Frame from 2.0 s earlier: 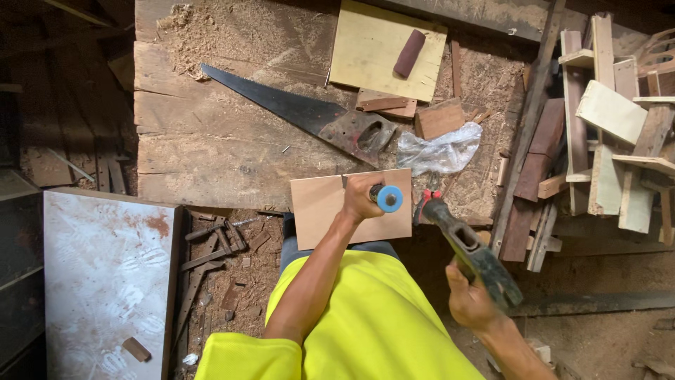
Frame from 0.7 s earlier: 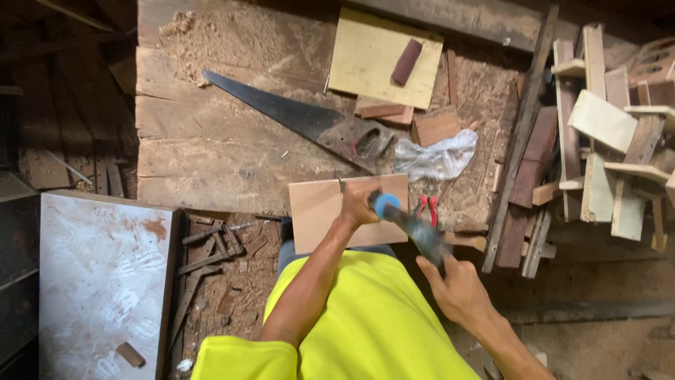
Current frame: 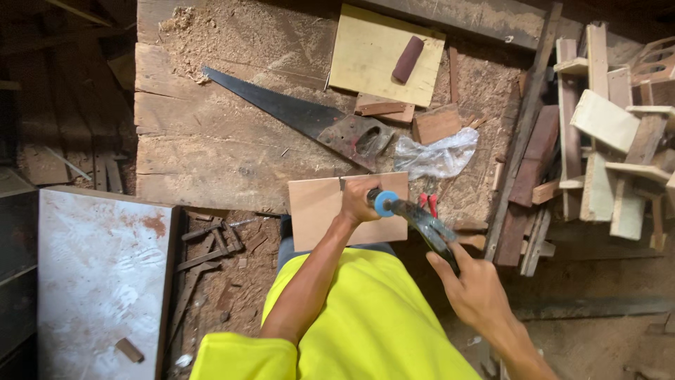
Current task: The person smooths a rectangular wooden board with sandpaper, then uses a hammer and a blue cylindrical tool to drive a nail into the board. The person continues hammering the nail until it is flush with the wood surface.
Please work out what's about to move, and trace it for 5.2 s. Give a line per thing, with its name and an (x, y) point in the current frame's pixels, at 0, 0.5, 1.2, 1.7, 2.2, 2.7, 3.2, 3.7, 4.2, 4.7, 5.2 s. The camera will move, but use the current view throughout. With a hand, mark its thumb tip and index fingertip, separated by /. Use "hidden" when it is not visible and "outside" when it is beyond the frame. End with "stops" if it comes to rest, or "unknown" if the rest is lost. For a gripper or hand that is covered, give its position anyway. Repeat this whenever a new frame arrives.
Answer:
claw hammer with dark green handle: (438, 239) (445, 249) (435, 241) (479, 225) (471, 238) (470, 236) (464, 236) (464, 237) (479, 252) (451, 261) (482, 258)
chisel with blue-capped handle: (372, 196) (373, 197) (374, 194) (376, 197) (386, 228) (376, 211) (373, 210) (372, 208) (371, 204) stops
left hand: (389, 200)/(378, 195) (388, 200)/(378, 196) (389, 196)/(379, 192) (386, 205)/(379, 197) (397, 246)/(397, 241) (390, 219)/(380, 211) (388, 217)/(377, 211) (388, 215)/(377, 207) (389, 207)/(377, 200) stops
right hand: (435, 265)/(443, 251) (431, 259)/(437, 244) (433, 258)/(442, 242) (469, 239)/(461, 255) (470, 243)/(461, 265) (467, 242)/(460, 265) (461, 245)/(456, 268) (462, 246)/(456, 271) (467, 271)/(462, 285) (439, 272)/(446, 264) (447, 264)/(453, 259)

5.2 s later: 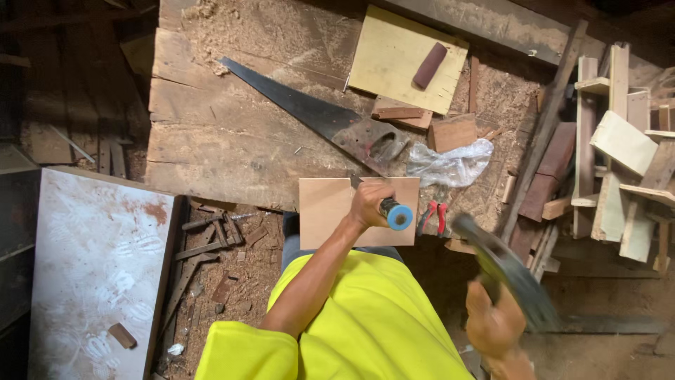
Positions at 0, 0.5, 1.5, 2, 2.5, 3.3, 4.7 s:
claw hammer with dark green handle: (496, 269) (450, 250) (450, 247) (453, 251) (462, 237) (491, 242) (488, 222)
chisel with blue-capped handle: (384, 204) (385, 199) (383, 201) (384, 198) (388, 194) (408, 187) (377, 190)
left hand: (400, 210)/(389, 201) (402, 209)/(391, 199) (400, 202)/(388, 196) (403, 202)/(391, 196) (406, 201)/(394, 195) (422, 190)/(419, 188) (394, 193)/(382, 191)
right hand: (460, 273)/(465, 268) (444, 277)/(450, 266) (440, 268)/(445, 262) (445, 269)/(448, 255) (452, 256)/(452, 257) (485, 252)/(477, 269) (482, 235)/(475, 259)

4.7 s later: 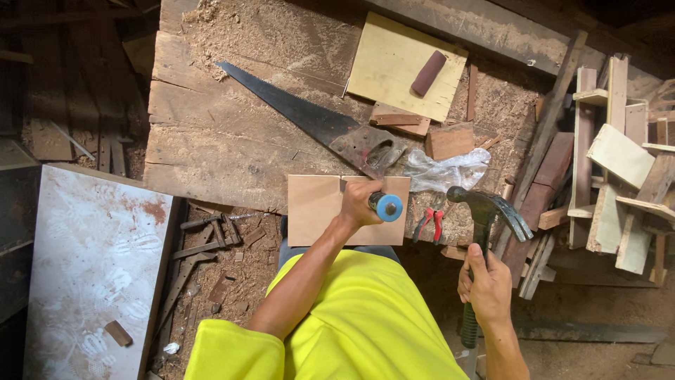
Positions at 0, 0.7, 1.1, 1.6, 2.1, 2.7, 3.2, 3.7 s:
claw hammer with dark green handle: (481, 234) (473, 240) (466, 241) (479, 265) (431, 241) (430, 249) (417, 254) (449, 240)
right hand: (474, 247)/(467, 270) (468, 254)/(460, 275) (462, 259)/(455, 273) (449, 276)/(449, 265) (420, 269)/(430, 261) (422, 274)/(428, 260) (418, 272)/(425, 257) (440, 258)/(447, 273)

